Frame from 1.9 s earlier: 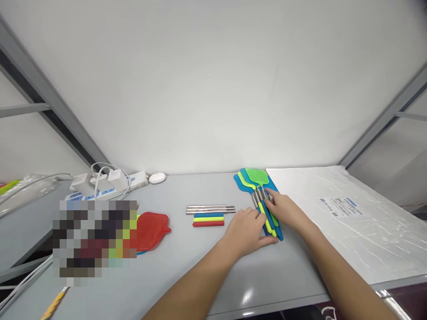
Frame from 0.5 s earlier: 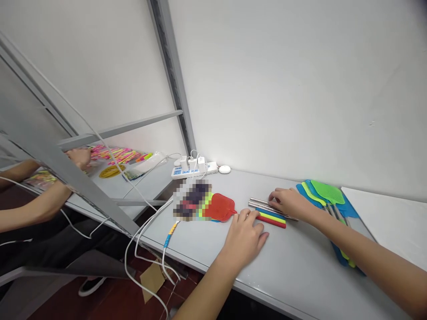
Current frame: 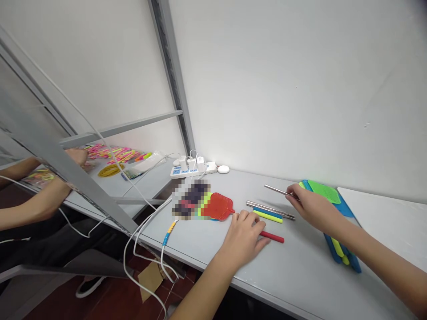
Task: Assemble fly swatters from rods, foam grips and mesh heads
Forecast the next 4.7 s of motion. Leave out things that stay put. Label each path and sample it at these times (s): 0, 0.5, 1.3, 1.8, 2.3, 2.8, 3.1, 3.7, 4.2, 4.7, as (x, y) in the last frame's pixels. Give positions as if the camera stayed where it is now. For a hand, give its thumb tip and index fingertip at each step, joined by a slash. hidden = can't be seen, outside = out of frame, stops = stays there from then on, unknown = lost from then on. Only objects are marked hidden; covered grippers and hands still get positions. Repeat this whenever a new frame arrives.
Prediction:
red foam grip: (270, 236) (263, 240) (259, 244) (254, 246) (254, 245) (280, 244) (280, 249) hidden hidden (212, 195)
telescopic metal rod: (279, 190) (304, 244) (294, 240) (306, 228) (284, 235) hidden hidden hidden hidden (214, 176)
left hand: (269, 239)/(264, 231) (261, 240)/(259, 250) (264, 245)/(258, 258) (264, 247)/(259, 260) (263, 246)/(266, 254) (295, 242)/(295, 250) (296, 243)/(299, 249) (294, 244)/(294, 246) (297, 242)/(296, 244) (222, 191)/(223, 196)
right hand: (289, 196)/(289, 197) (322, 253)/(314, 251) (316, 235)/(307, 238) (278, 243)/(276, 244) (302, 225)/(301, 231) (306, 205)/(304, 227) (292, 210)/(299, 236) (277, 214)/(284, 236) (279, 219)/(280, 235) (234, 218)/(231, 203)

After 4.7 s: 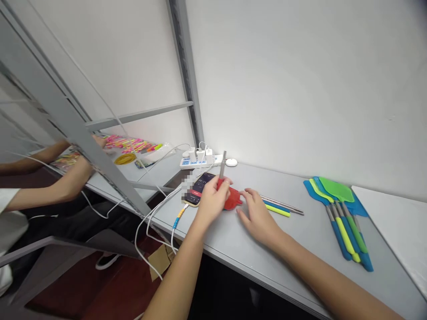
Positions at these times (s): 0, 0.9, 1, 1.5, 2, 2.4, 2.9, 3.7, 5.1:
red foam grip: (220, 184) (248, 213) (252, 216) (268, 233) (266, 228) (266, 229) (267, 231) hidden hidden
telescopic metal rod: (223, 164) (231, 193) (240, 197) (285, 227) (283, 226) (283, 227) (285, 231) (285, 236) (321, 239)
red mesh swatter head: (231, 198) (271, 166) (300, 176) (358, 233) (342, 227) (345, 230) (351, 242) (351, 246) (395, 226)
left hand: (231, 179)/(231, 184) (232, 206)/(236, 216) (242, 208)/(247, 219) (274, 234)/(277, 230) (265, 230)/(271, 223) (266, 231)/(272, 222) (267, 233)/(274, 223) (269, 234)/(275, 226) (312, 243)/(306, 258)
right hand: (241, 208)/(238, 193) (284, 187)/(275, 180) (305, 195)/(296, 199) (334, 232)/(318, 241) (321, 232)/(309, 249) (319, 234)/(311, 252) (319, 240)/(316, 263) (321, 247)/(323, 272) (360, 230)/(347, 243)

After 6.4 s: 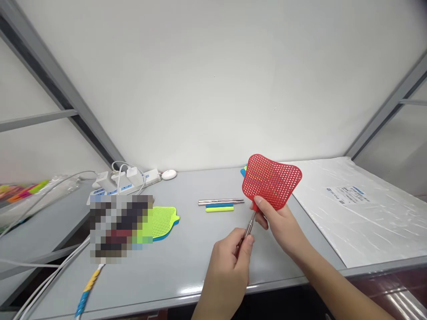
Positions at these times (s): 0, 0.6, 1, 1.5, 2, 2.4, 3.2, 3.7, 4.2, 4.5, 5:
red foam grip: hidden (250, 264) (273, 299) (228, 249) (227, 261) (231, 258) (237, 242) (247, 239) (246, 241) (243, 242) (250, 246)
telescopic metal rod: (250, 226) (240, 221) (212, 250) (202, 246) (204, 255) (211, 250) (221, 237) (223, 231) (226, 236) (226, 239) (228, 241)
red mesh swatter head: (270, 180) (233, 177) (170, 221) (149, 240) (152, 240) (172, 232) (170, 226) (179, 216) (183, 229) stops
left hand: (252, 236)/(253, 253) (248, 250)/(250, 255) (197, 228)/(215, 216) (158, 239)/(180, 217) (168, 240)/(185, 224) (181, 231)/(198, 219) (190, 225)/(209, 211) (180, 229)/(189, 220) (183, 236)/(183, 221) (185, 236)/(187, 222) (185, 240)/(188, 225)
right hand: (256, 195)/(254, 209) (237, 218)/(232, 236) (211, 258)/(217, 267) (231, 255)/(230, 253) (227, 259)/(232, 280) (234, 261)/(235, 258) (237, 241)/(236, 256) (242, 242)/(240, 241) (244, 242)/(243, 243) (245, 245)/(241, 248) (242, 251)/(240, 241)

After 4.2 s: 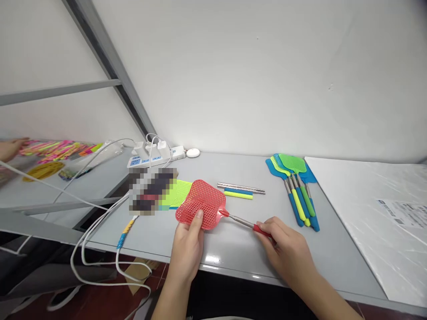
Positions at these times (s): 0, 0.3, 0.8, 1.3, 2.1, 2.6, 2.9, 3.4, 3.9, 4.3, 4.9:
red foam grip: (262, 231) (259, 231) (266, 237) (259, 235) hidden hidden hidden (322, 249) (339, 260) (384, 259) (388, 244)
telescopic metal rod: (242, 220) (242, 223) (244, 227) (243, 229) (246, 236) (234, 228) (243, 232) (244, 226) (239, 228) (234, 213) (221, 205)
red mesh swatter head: (201, 204) (203, 203) (203, 204) (203, 206) (207, 207) (197, 209) (192, 211) (186, 206) (149, 200) (112, 178) (34, 161)
left hand: (201, 210)/(201, 197) (202, 211)/(206, 199) (202, 215)/(206, 202) (205, 218)/(210, 209) (228, 220)/(238, 221) (221, 219)/(227, 213) (216, 217)/(221, 213) (227, 219)/(239, 219) (191, 213)/(203, 218) (144, 182)/(153, 185) (153, 183)/(166, 189)
right hand: (260, 231)/(258, 232) (261, 235)/(255, 236) (256, 239)/(256, 229) (259, 237)/(254, 236) (258, 241)/(261, 267) (245, 232)/(250, 247) (264, 242)/(279, 260) (251, 233)/(254, 231) (263, 241)/(280, 254) (294, 237)/(311, 246) (301, 226)/(315, 233)

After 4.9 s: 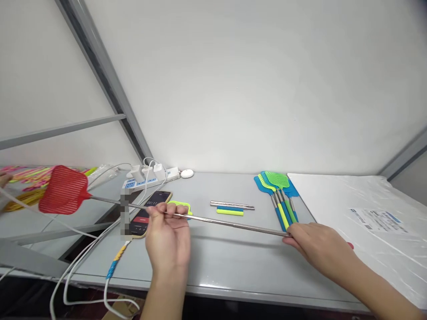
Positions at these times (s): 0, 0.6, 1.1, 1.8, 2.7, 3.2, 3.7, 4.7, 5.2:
red foam grip: (350, 245) (376, 249) (367, 224) (414, 230) (375, 223) (360, 221) (339, 231) (244, 236) (246, 239)
telescopic metal rod: (213, 221) (231, 211) (231, 202) (273, 223) (278, 236) (263, 230) (266, 233) (214, 229) (230, 226)
red mesh swatter head: (64, 191) (106, 172) (118, 174) (150, 212) (163, 240) (133, 239) (190, 231) (172, 218) (198, 195)
left hand: (153, 205)/(165, 210) (200, 200)/(212, 204) (215, 193)/(226, 195) (220, 212)/(230, 211) (174, 235)/(190, 231) (146, 234)/(159, 218) (205, 226)/(213, 210) (190, 218)/(204, 207) (214, 203)/(228, 199)
right hand: (285, 237)/(298, 243) (301, 235)/(312, 240) (316, 230)/(309, 219) (323, 219)/(309, 227) (309, 222)/(299, 234) (340, 206)/(323, 214) (302, 215)/(283, 209) (247, 234)/(240, 232) (245, 240)/(247, 261)

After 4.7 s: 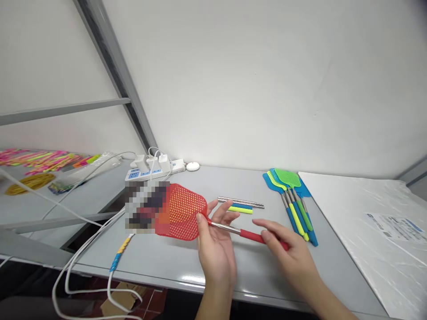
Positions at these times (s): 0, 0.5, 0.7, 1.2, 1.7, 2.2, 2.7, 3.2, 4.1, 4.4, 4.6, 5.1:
red foam grip: (260, 238) (262, 241) (282, 232) (304, 198) (300, 199) hidden hidden hidden (299, 206) stops
telescopic metal rod: (225, 228) (243, 225) (273, 219) (299, 189) (294, 192) stops
red mesh swatter head: (181, 212) (209, 190) (249, 174) (291, 170) (283, 175) stops
neon yellow foam grip: (240, 210) (240, 210) (240, 210) (240, 210) (240, 210) (240, 210) (242, 212) (241, 210) (245, 227) (240, 229) (237, 232) (238, 251)
telescopic metal rod: (241, 201) (241, 201) (241, 201) (241, 201) (241, 201) (238, 198) (230, 197) (256, 181) (268, 224) (270, 221) (266, 224) (264, 244)
left hand: (201, 215)/(215, 203) (227, 200)/(241, 196) (269, 205)/(281, 210) (235, 222)/(236, 216) (232, 224)/(236, 219) (240, 220)/(245, 209) (236, 223)/(239, 217) (237, 223)/(239, 215) (236, 232)/(246, 230) (229, 231)/(240, 227) (226, 232)/(236, 228) (233, 253)/(242, 248)
right hand: (262, 235)/(253, 232) (260, 242)/(261, 264) (281, 237)/(279, 254) (302, 197)/(303, 199) (297, 198)/(300, 201) (255, 195)/(258, 201) (236, 198)/(237, 199) (261, 186)/(261, 185) (280, 226)/(269, 222) (285, 225)/(264, 220) (280, 228)/(257, 221) (269, 246)/(273, 248)

